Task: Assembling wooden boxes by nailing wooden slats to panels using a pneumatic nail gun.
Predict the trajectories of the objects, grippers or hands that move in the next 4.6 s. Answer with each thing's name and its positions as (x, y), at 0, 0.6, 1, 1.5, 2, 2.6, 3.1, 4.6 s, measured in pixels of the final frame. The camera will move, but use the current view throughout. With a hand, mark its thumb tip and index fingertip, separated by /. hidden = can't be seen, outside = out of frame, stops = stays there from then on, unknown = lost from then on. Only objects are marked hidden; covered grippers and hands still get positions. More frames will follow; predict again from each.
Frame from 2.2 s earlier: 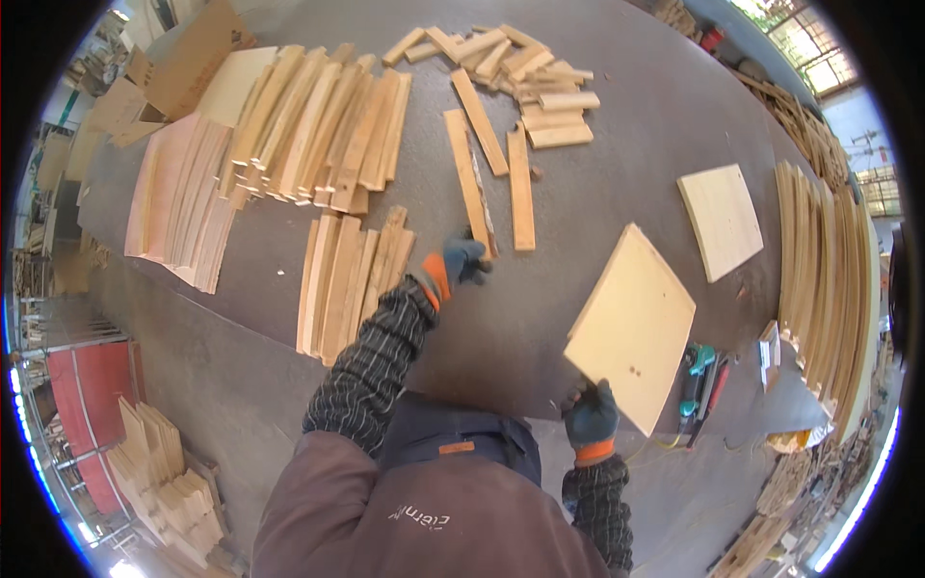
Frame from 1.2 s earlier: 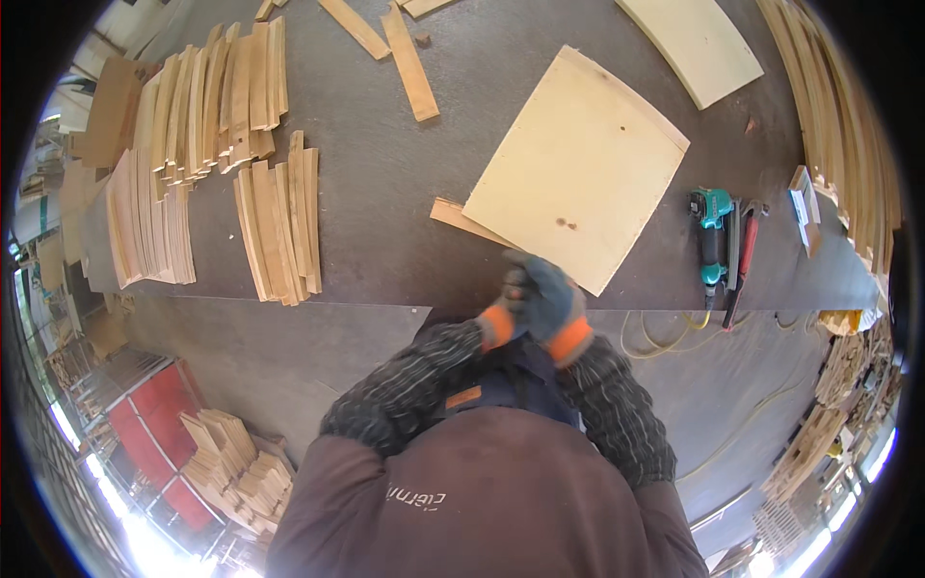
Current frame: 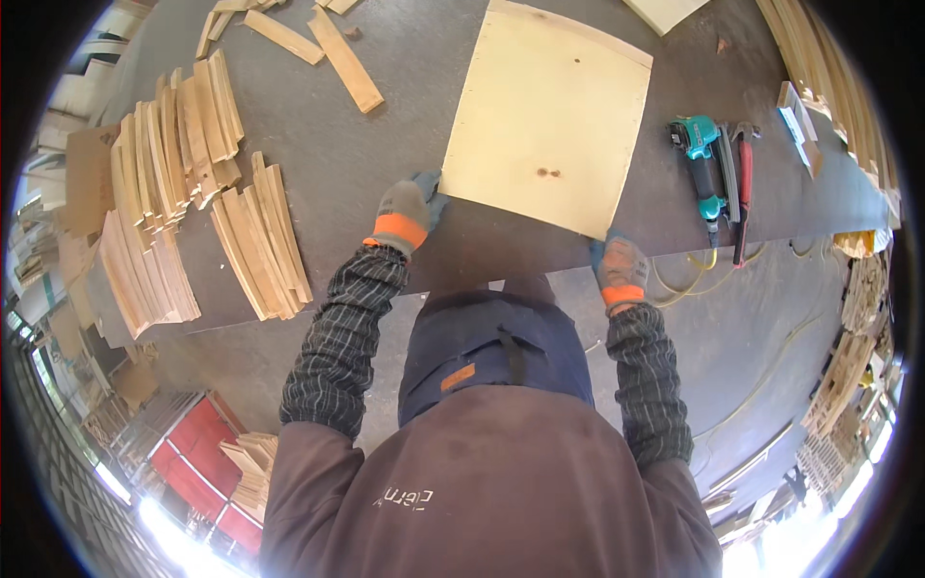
square plywood panel with two dark knots: (549, 118) (555, 108) (555, 104) (559, 99) (561, 96) (563, 96) (565, 98) (545, 92)
teal pneumatic nail gun: (702, 163) (702, 163) (702, 163) (702, 163) (702, 163) (709, 187) (673, 246) (522, 207)
left hand: (447, 194)/(441, 177) (468, 185)/(456, 175) (466, 186)/(454, 171) (561, 199)/(571, 168) (564, 196)/(572, 176) (561, 198)/(571, 176) (562, 200)/(576, 177) (477, 187)/(476, 169)
right hand: (603, 246)/(607, 252) (631, 212)/(629, 210) (634, 205)/(632, 206) (628, 205)/(627, 206) (652, 208)/(655, 208) (695, 196)/(698, 186) (652, 260)/(647, 246) (530, 227)/(523, 216)

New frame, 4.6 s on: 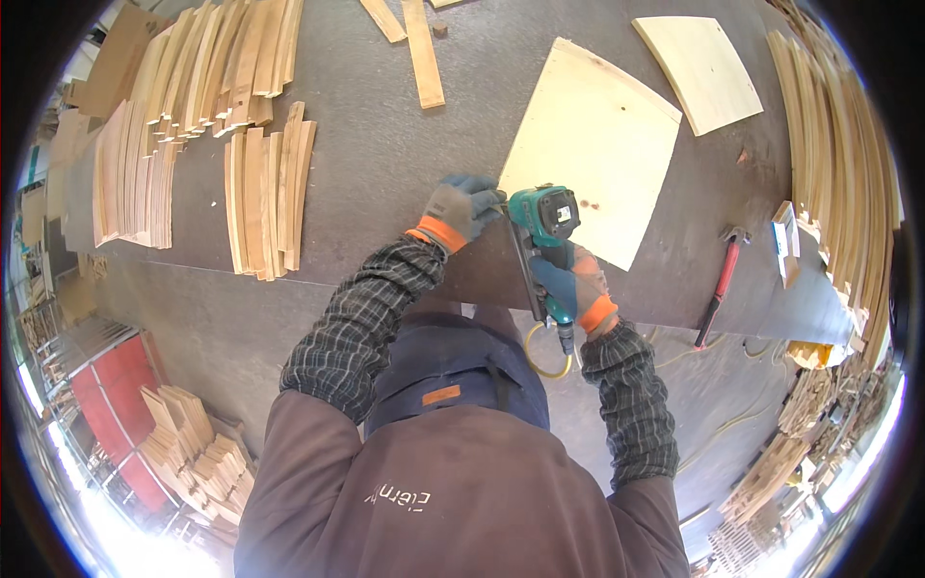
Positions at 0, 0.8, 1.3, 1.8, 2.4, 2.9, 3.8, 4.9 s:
square plywood panel with two dark knots: (593, 150) (591, 147) (590, 152) (584, 150) (574, 173) (677, 93) (704, 67) (704, 67)
teal pneumatic nail gun: (546, 243) (617, 285) (646, 304) (694, 268) stops
long narrow wooden slat: hidden hidden hidden hidden hidden hidden (87, 225) (102, 204)
left hand: (495, 212)/(501, 195) (493, 209)/(499, 194) (493, 209)/(497, 194) (489, 208)/(491, 189) (515, 203)/(498, 195) (449, 184)/(457, 173) (182, 248)/(179, 254) (125, 229)/(116, 231)
right hand: (541, 263)/(535, 251) (603, 298)/(598, 287) (630, 312)/(626, 303) (684, 280)/(687, 280) (629, 254)/(626, 255) (724, 185)/(705, 187) (583, 244)/(578, 244) (536, 265)/(534, 267)

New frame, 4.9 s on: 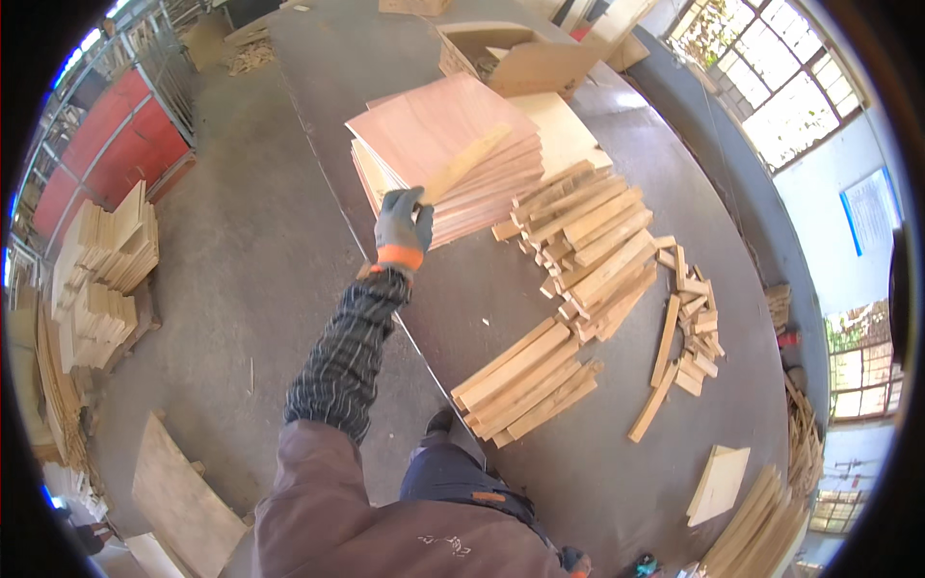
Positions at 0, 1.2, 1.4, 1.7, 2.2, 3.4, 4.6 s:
long narrow wooden slat: (462, 165) (469, 285) stops
square plywood panel with pinkish back: (438, 133) (435, 132) (432, 134) (435, 122) (610, 275) (624, 480) (634, 487)
left hand: (429, 209)/(423, 192) (438, 192)/(423, 166) (434, 192)/(421, 171) (400, 142)/(392, 132) (503, 294)/(515, 299) (523, 420)/(522, 399) (553, 402)/(554, 378)
right hand: (579, 532)/(573, 531) (570, 544)/(565, 544) (564, 546)/(559, 547) (563, 544)/(559, 544) (602, 502)/(601, 490) (607, 543)/(609, 539) (585, 538)/(597, 529)

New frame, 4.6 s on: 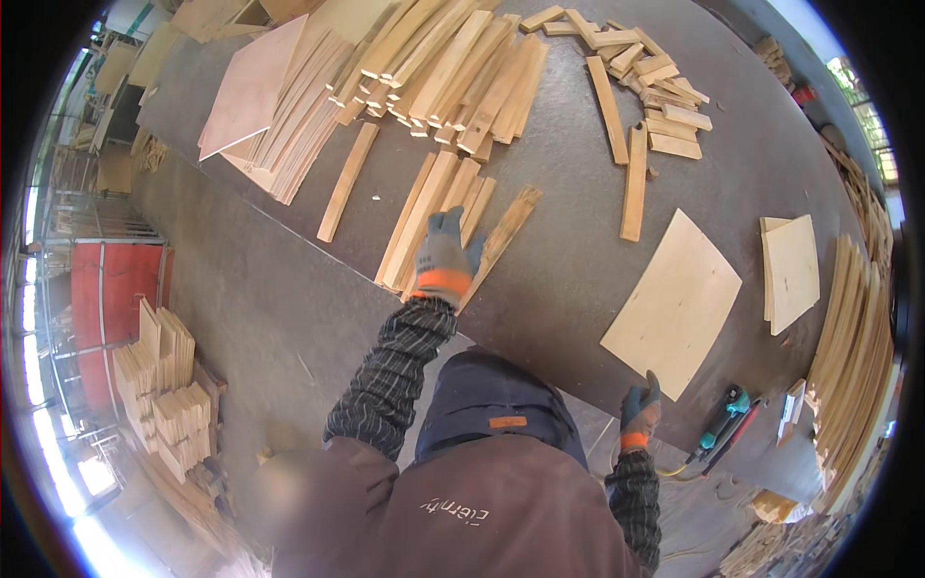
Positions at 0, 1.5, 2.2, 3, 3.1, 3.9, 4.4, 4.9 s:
square plywood panel with pinkish back: (675, 303) (675, 303) (675, 303) (675, 303) (675, 303) (662, 323) (676, 300) (679, 303)
wooden slat with dark streaks: (499, 243) (502, 239) (583, 300) (607, 368) (609, 370) hidden hidden hidden
left hand: (479, 238)/(463, 212) (486, 299)/(469, 270) (531, 323)/(539, 317) (582, 356)/(585, 329) (586, 343)/(588, 319) (574, 357)/(586, 336) (596, 330)/(606, 314) (598, 334)/(608, 326)
right hand: (639, 389)/(652, 374) (588, 370)/(591, 354) (632, 377)/(643, 358) (662, 404)/(681, 393) (666, 398)/(680, 389) (657, 414)/(671, 397) (674, 390)/(681, 377) (673, 390)/(675, 379)

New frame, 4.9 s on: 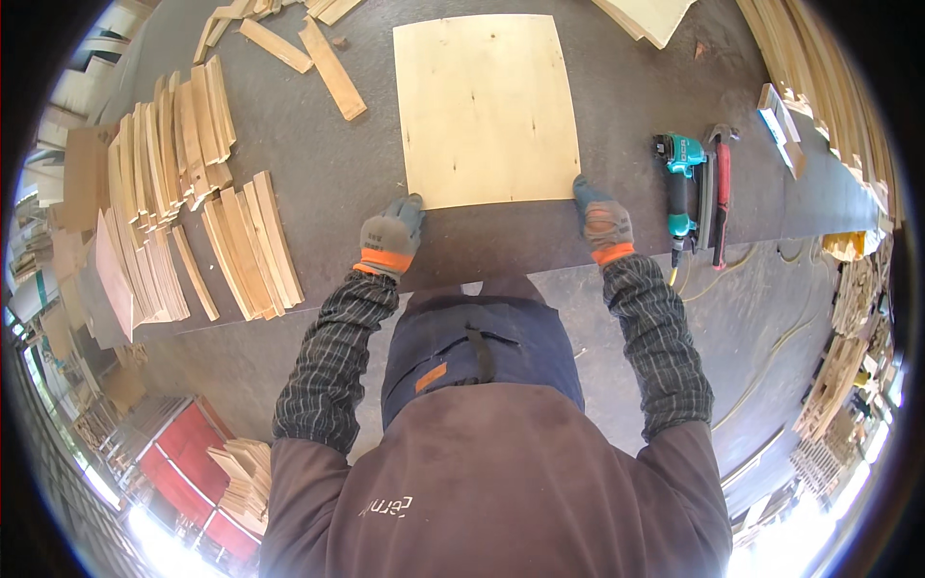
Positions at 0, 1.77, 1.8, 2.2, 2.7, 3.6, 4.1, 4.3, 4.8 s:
teal pneumatic nail gun: (681, 182) (660, 219) (649, 223) (620, 228) (647, 249) (472, 228) (445, 221) (460, 221) (557, 218)
left hand: (420, 216)/(420, 201) (548, 201)/(552, 182) (548, 201)/(552, 182) (550, 202)/(555, 180) (544, 209)/(548, 182) (428, 210)/(427, 188) (431, 213)/(429, 194) stops
right hand: (580, 199)/(577, 184) (659, 232)/(657, 227) (648, 242)/(647, 236) (615, 252)/(612, 246) (643, 273)/(639, 271) (499, 252)/(498, 246) (475, 243)/(473, 233) (491, 245)/(489, 235) (569, 241)/(569, 233)

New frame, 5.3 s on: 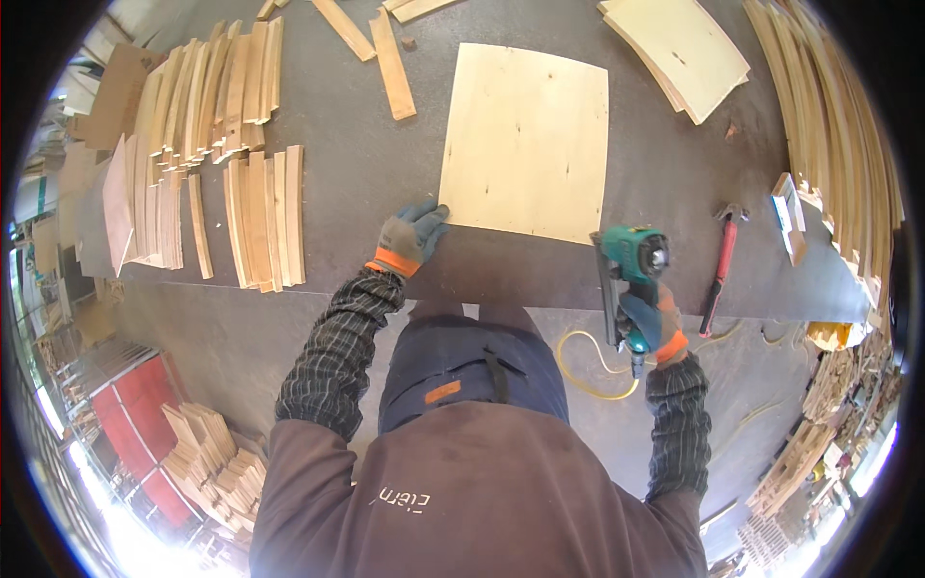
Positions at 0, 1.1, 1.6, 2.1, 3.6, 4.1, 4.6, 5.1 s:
teal pneumatic nail gun: (632, 277) (656, 254) (669, 260) (636, 255) stops
brown wooden slat with a knot: (236, 91) (236, 91) (234, 95) (319, 127) (439, 153) (441, 156) (431, 158) (437, 143)
left hand: (442, 227)/(443, 211) (262, 157)/(241, 152) (258, 138)/(254, 139) (336, 204)/(366, 183) (439, 225)/(440, 207) (451, 230)/(445, 208) (443, 225)/(454, 207) (441, 207)/(462, 199)
right hand: (627, 297)/(624, 286) (667, 280)/(667, 278) (671, 283)/(672, 282) (516, 265)/(527, 210) (498, 251)/(511, 205) (484, 259)/(501, 205) (492, 257)/(502, 207) (510, 243)/(511, 199)

